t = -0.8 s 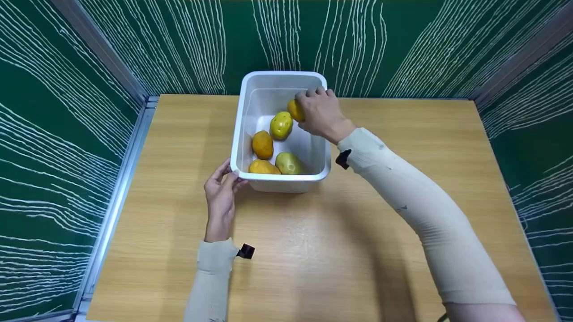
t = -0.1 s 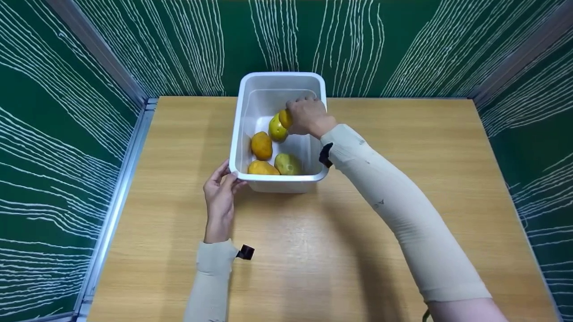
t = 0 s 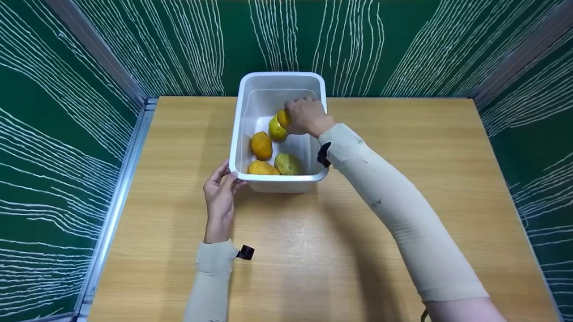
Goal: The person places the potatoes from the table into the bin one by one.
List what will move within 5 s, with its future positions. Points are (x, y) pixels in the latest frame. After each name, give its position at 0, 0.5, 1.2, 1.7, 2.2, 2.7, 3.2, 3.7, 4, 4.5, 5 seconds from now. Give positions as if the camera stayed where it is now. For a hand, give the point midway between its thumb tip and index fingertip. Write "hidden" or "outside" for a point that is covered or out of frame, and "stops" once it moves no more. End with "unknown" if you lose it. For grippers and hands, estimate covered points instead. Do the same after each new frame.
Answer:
orange-brown potato: (286, 118) (286, 130) (290, 139) (290, 139) (290, 146) stops
right hand: (298, 121) (299, 131) (300, 140) (300, 139) (300, 131) (317, 105) (350, 107) (370, 122) (379, 131) (391, 141) (400, 148)

